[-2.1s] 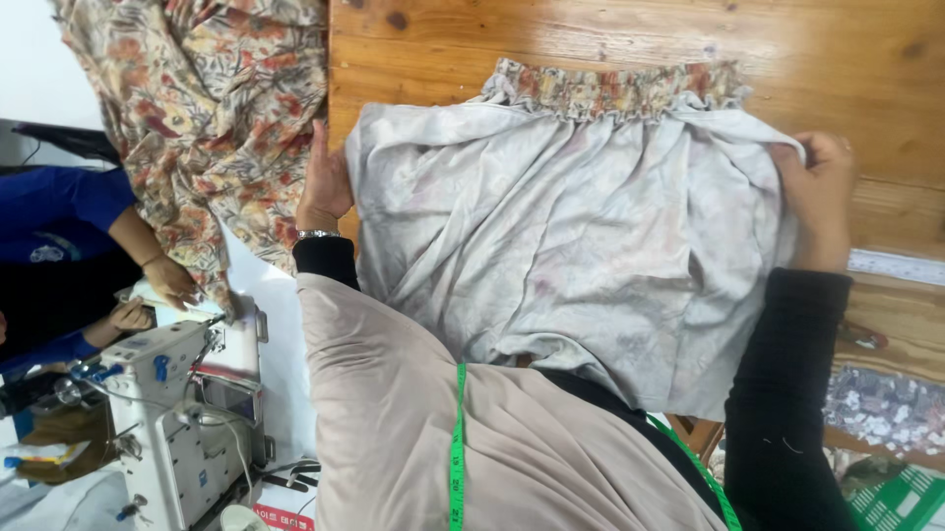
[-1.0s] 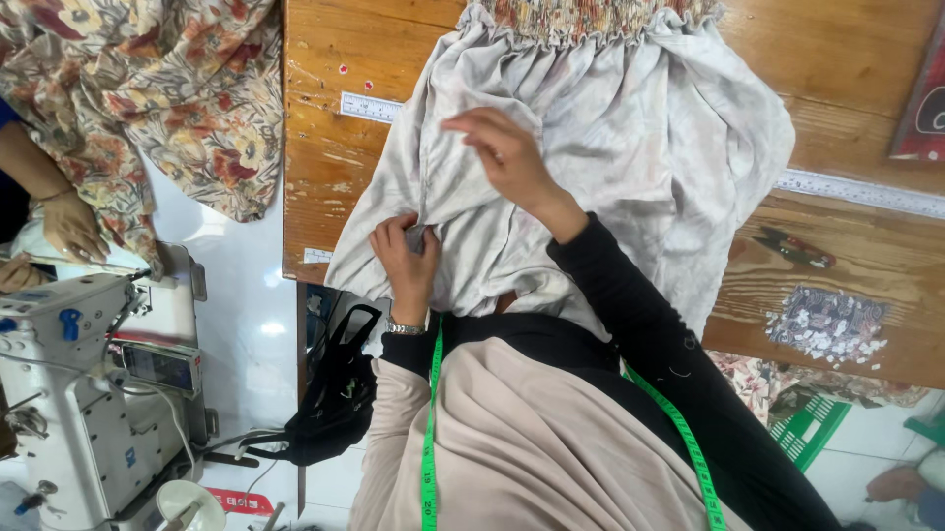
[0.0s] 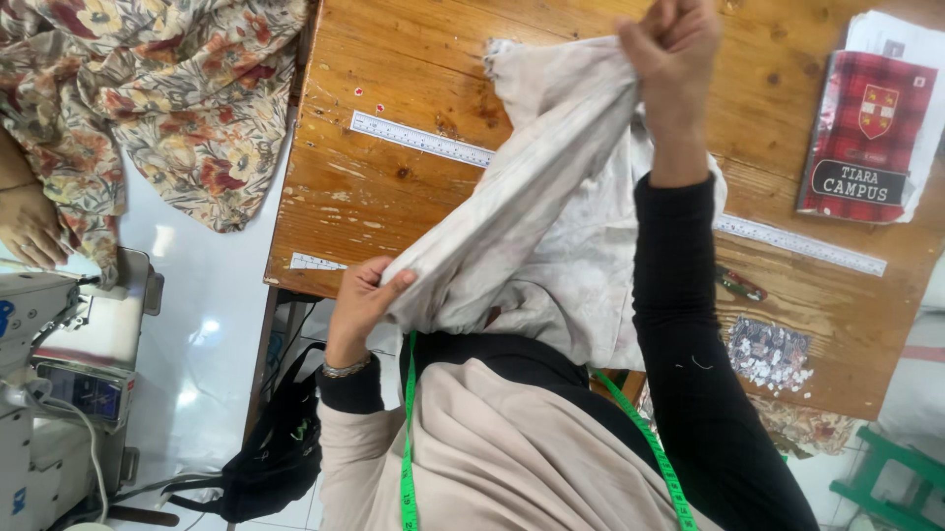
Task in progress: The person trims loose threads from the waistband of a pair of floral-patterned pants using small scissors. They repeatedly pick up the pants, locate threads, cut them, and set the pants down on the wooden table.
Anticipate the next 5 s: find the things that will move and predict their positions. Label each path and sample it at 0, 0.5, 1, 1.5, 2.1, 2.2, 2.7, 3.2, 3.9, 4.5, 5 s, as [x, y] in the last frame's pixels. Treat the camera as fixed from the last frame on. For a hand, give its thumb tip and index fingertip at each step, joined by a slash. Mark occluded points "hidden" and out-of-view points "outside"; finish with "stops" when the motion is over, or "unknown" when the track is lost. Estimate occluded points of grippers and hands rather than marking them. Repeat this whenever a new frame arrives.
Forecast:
floral pants, inside out: [561, 207] [585, 217] [567, 228] [594, 217] [633, 197] [641, 202] [641, 216] [633, 219] [633, 207] stops
small thread snips: [738, 283] [738, 283] [738, 283] [738, 283] [738, 283] [738, 283] [738, 283] [763, 292] [534, 263] [533, 260] [528, 257]
left hand: [412, 272]/[411, 278] [334, 261]/[324, 241] [335, 254]/[302, 251] [363, 271]/[353, 280] [517, 278]/[507, 273] [526, 280]/[520, 273] [519, 271]/[509, 269] [503, 253]/[501, 250] [493, 252]/[496, 259] stops
right hand: [620, 23]/[663, 32] [772, 56]/[793, 56] [629, 140]/[622, 121] [646, 141]/[644, 124] [554, 283]/[552, 259] [559, 258]/[558, 262] [750, 262]/[736, 287] [771, 287]/[783, 288] [533, 268]/[541, 240] stops

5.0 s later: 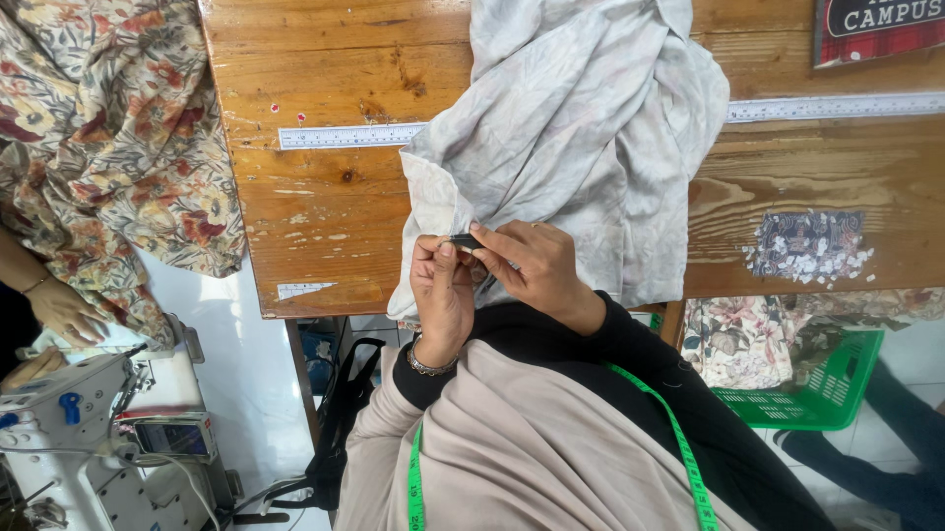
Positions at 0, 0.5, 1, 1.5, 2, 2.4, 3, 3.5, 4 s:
floral pants, inside out: [573, 148] [573, 150] [551, 170] [538, 166] [551, 176] [563, 187] [541, 119] [599, 180] [639, 166]
small thread snips: [472, 242] [476, 245] [639, 164] [845, 161] stops
left hand: [444, 247]/[448, 248] [441, 246]/[445, 244] [257, 257]/[266, 237] [417, 200]/[414, 184] [506, 119]/[532, 89] [601, 154]/[629, 141] outside outside [715, 242]/[712, 233]
right hand: [474, 252]/[472, 226] [474, 254]/[471, 231] [626, 175]/[638, 148] [726, 145]/[770, 141] [553, 234]/[556, 232] [637, 240]/[644, 238] [631, 307]/[622, 304] [712, 289]/[728, 281] [746, 255]/[782, 224]

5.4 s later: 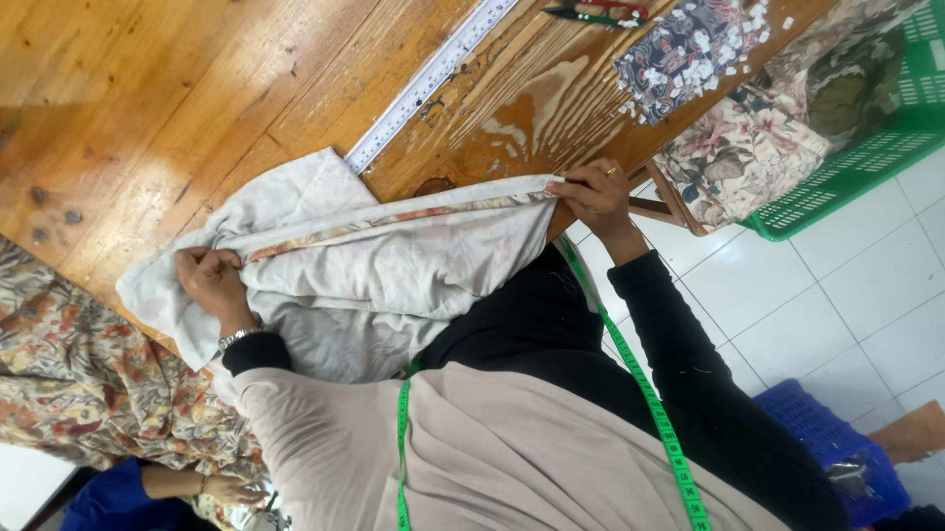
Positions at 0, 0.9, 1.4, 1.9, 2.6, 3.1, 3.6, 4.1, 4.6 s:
floral pants, inside out: [354, 273] [323, 152] [300, 238] [277, 287] [279, 302] stops
small thread snips: [596, 13] [596, 13] [596, 13] [621, 41] [392, 298] [404, 303] [412, 290] [422, 278] [432, 262]
left hand: [231, 258]/[233, 262] outside [401, 268]/[405, 271] [320, 317]/[337, 314] [347, 316]/[375, 317] [353, 315]/[380, 314] [355, 312]/[381, 312] [363, 313]/[390, 312] [367, 310]/[392, 305]
right hand: [556, 190]/[554, 187] [541, 236]/[548, 229] [449, 256]/[442, 258] [573, 40]/[571, 31] [376, 335]/[322, 317] [382, 343]/[347, 356] [383, 342]/[350, 355] [388, 342]/[353, 354] [395, 336]/[360, 348]

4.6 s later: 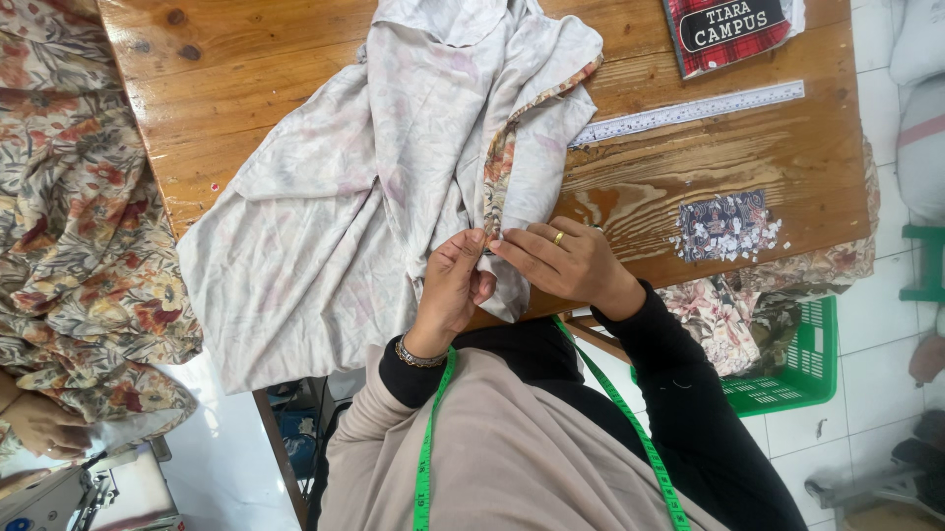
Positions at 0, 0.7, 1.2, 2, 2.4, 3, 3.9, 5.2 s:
floral pants, inside out: [391, 189] [392, 180] [438, 190] [409, 64] [378, 112] [363, 166] [382, 197] [457, 115]
small thread snips: [498, 246] [506, 245] [615, 223] [754, 196] stops
left hand: [472, 233]/[490, 243] [479, 232]/[493, 242] [421, 244]/[408, 211] [257, 86]/[223, 46] [394, 273]/[385, 257] [365, 322]/[354, 325] [298, 399]/[318, 387] [447, 150]/[422, 147]
right hand: [517, 250]/[496, 239] [533, 246]/[523, 231] [657, 153]/[680, 118] outside [401, 138]/[407, 130] [376, 255]/[370, 246] [432, 140]/[450, 144] [707, 277]/[705, 271]

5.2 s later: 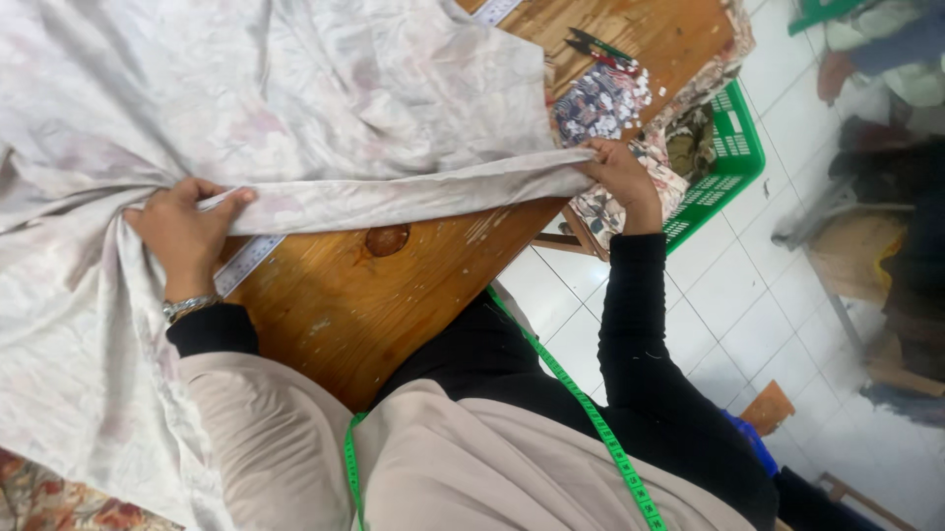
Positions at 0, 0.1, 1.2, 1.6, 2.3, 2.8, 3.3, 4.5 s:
floral pants, inside out: [222, 155] [229, 137] [335, 211] [322, 290] [474, 309] [274, 241] [343, 295] [327, 306]
left hand: [242, 194]/[216, 205] [240, 186]/[216, 199] [345, 322]/[355, 301] [275, 365]/[250, 347] [598, 439]/[621, 414] [243, 364]/[191, 359] [262, 342]/[231, 334] [284, 282]/[261, 264]
right hand: [572, 164]/[569, 158] [583, 157]/[578, 155] [623, 170]/[647, 150] [455, 172]/[466, 127] [454, 244]/[438, 217] [397, 195]/[381, 154] [373, 261]/[348, 236] [362, 101]/[356, 116]

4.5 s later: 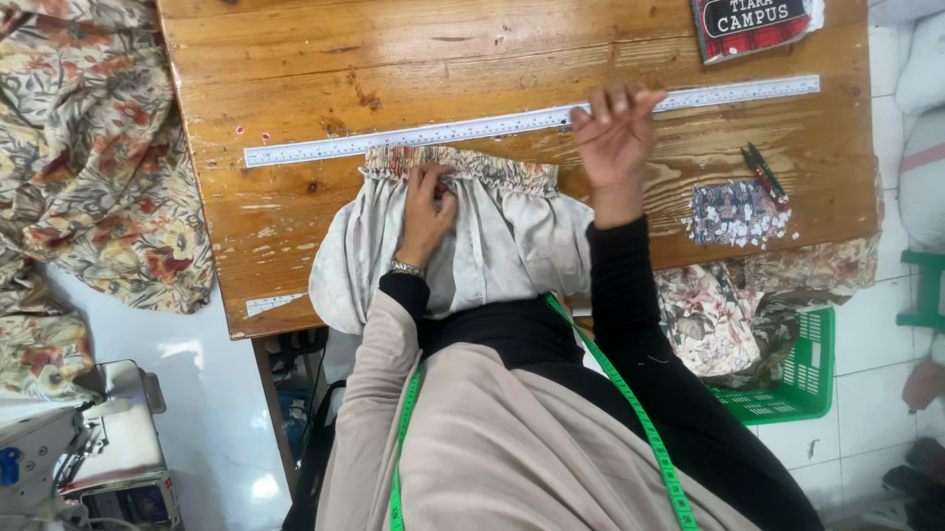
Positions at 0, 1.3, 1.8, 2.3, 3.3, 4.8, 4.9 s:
floral pants, inside out: [465, 236] [467, 237] [476, 243] [434, 294] [484, 496] [477, 462] [476, 460]
small thread snips: [765, 173] [486, 162] [532, 138] [639, 171] hidden hidden hidden
left hand: [450, 197]/[449, 172] [467, 163]/[465, 159] [380, 152]/[409, 168] [420, 253]/[405, 241] outside outside outside
right hand: [633, 103]/[620, 111] [483, 173]/[500, 153] [520, 156]/[538, 135] [465, 333]/[471, 321] [557, 464]/[561, 431] [559, 428]/[567, 393] [573, 430]/[583, 393]

